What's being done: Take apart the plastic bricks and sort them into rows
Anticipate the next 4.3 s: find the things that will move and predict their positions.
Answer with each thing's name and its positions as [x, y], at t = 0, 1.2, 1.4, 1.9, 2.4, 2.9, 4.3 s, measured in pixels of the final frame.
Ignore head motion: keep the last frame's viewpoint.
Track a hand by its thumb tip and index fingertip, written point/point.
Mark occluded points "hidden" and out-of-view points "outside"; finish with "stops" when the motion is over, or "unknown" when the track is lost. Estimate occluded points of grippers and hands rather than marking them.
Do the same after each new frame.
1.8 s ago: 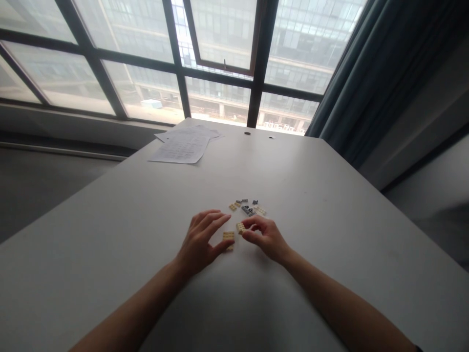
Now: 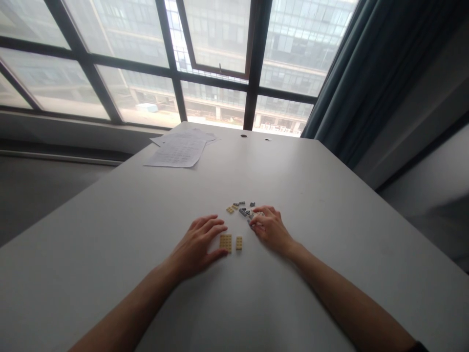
left hand: [225, 250]/[228, 230] [225, 251]/[229, 231] [226, 251]/[228, 231] [226, 252]/[228, 231] [226, 252]/[228, 232] [224, 240]/[224, 226] [223, 242]/[224, 230]
right hand: [255, 226]/[250, 226] [254, 233]/[250, 223] [253, 233]/[250, 224] [253, 231]/[248, 222] [246, 248]/[245, 235] [264, 223]/[259, 219] [263, 221]/[261, 217]

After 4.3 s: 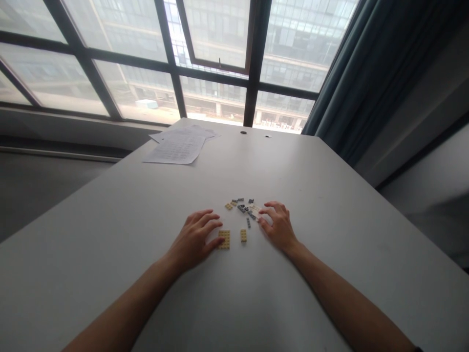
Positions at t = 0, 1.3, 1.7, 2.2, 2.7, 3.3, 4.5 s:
long grey brick: [242, 208] [242, 208] [242, 208] [242, 208] [249, 234] [247, 234] [240, 236]
left hand: [221, 238]/[222, 226] [223, 239]/[223, 227] [222, 238]/[223, 227] [222, 238]/[223, 227] [234, 257]/[241, 235] [234, 259]/[241, 240] [233, 253]/[234, 239]
right hand: [261, 218]/[259, 214] [262, 218]/[258, 212] [257, 216]/[252, 209] [244, 213]/[238, 205] [251, 242]/[248, 230] [251, 241]/[247, 229] [241, 244]/[238, 231]

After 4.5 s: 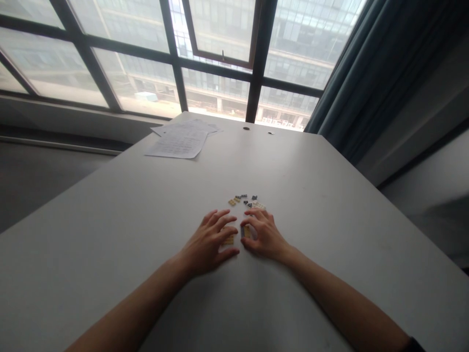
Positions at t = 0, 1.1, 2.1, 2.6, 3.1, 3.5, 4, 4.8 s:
small tan plate: [232, 202] [232, 202] [232, 202] [232, 202] [211, 227] [210, 233] [211, 235] [205, 236]
small tan plate: [237, 199] [237, 199] [237, 199] [237, 199] [237, 199] [236, 199] [218, 217] [210, 237]
left hand: [236, 249]/[237, 235] [235, 253]/[241, 237] [234, 249]/[241, 231] [235, 206]/[229, 199] [212, 228]/[212, 224] [210, 236]/[212, 231] [194, 220]/[197, 212] [200, 239]/[205, 233]
right hand: [244, 240]/[241, 227] [251, 237]/[249, 226] [243, 237]/[242, 223] [260, 216]/[259, 210] [255, 213]/[251, 205] [240, 201]/[232, 200] [220, 219]/[217, 213] [211, 238]/[211, 234]

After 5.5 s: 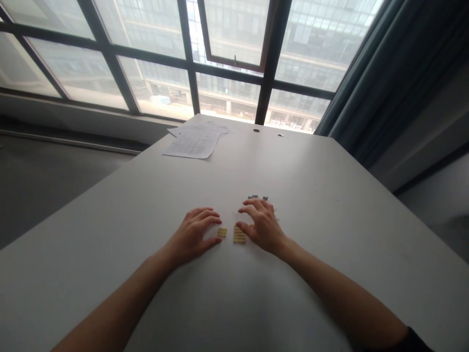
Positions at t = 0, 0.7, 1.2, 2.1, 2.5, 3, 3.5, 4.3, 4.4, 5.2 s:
long grey brick: [263, 219] [263, 219] [263, 218] [259, 230] stops
right hand: [239, 223]/[239, 213] [276, 222]/[269, 216] [265, 224]/[261, 214] [258, 237]/[258, 223] [259, 237]/[257, 226] [259, 234]/[257, 225] [258, 237]/[257, 225] [257, 236]/[257, 225] [258, 236]/[257, 222] [276, 226]/[264, 215]

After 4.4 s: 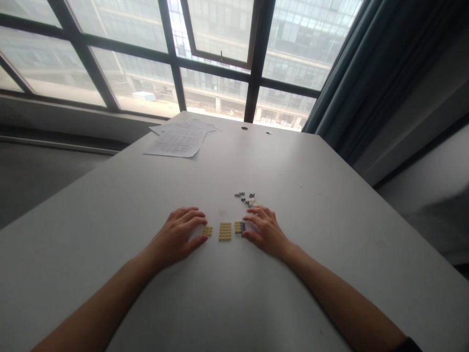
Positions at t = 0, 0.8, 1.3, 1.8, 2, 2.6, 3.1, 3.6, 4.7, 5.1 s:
grey wedge plate: [251, 213] [251, 213] [251, 222] [251, 226] stops
right hand: [244, 233]/[243, 220] [262, 223]/[250, 213] [255, 228]/[250, 218] [252, 232]/[251, 223] [258, 221]/[258, 210] [263, 208]/[261, 207] [277, 205]/[274, 205] [270, 205]/[265, 198] [256, 231]/[258, 223] [254, 232]/[255, 222]

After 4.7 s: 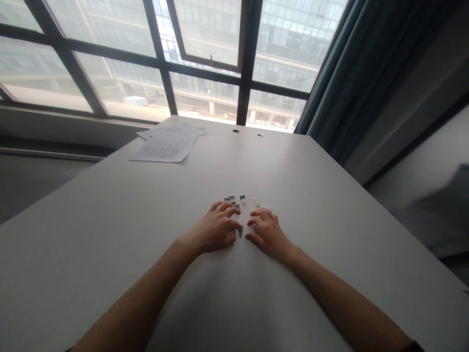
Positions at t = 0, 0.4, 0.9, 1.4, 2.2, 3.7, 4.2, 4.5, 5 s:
left hand: [232, 233]/[243, 233] [232, 232]/[245, 230] [232, 232]/[238, 237] [232, 232]/[240, 235] [214, 208]/[220, 208] [209, 211]/[214, 208] stops
right hand: [247, 235]/[248, 226] [245, 236]/[245, 225] [247, 234]/[246, 225] [247, 235]/[246, 226] [274, 210]/[270, 202] [245, 207]/[239, 202] [259, 204]/[253, 200] [263, 206]/[257, 202] [265, 207]/[260, 201]

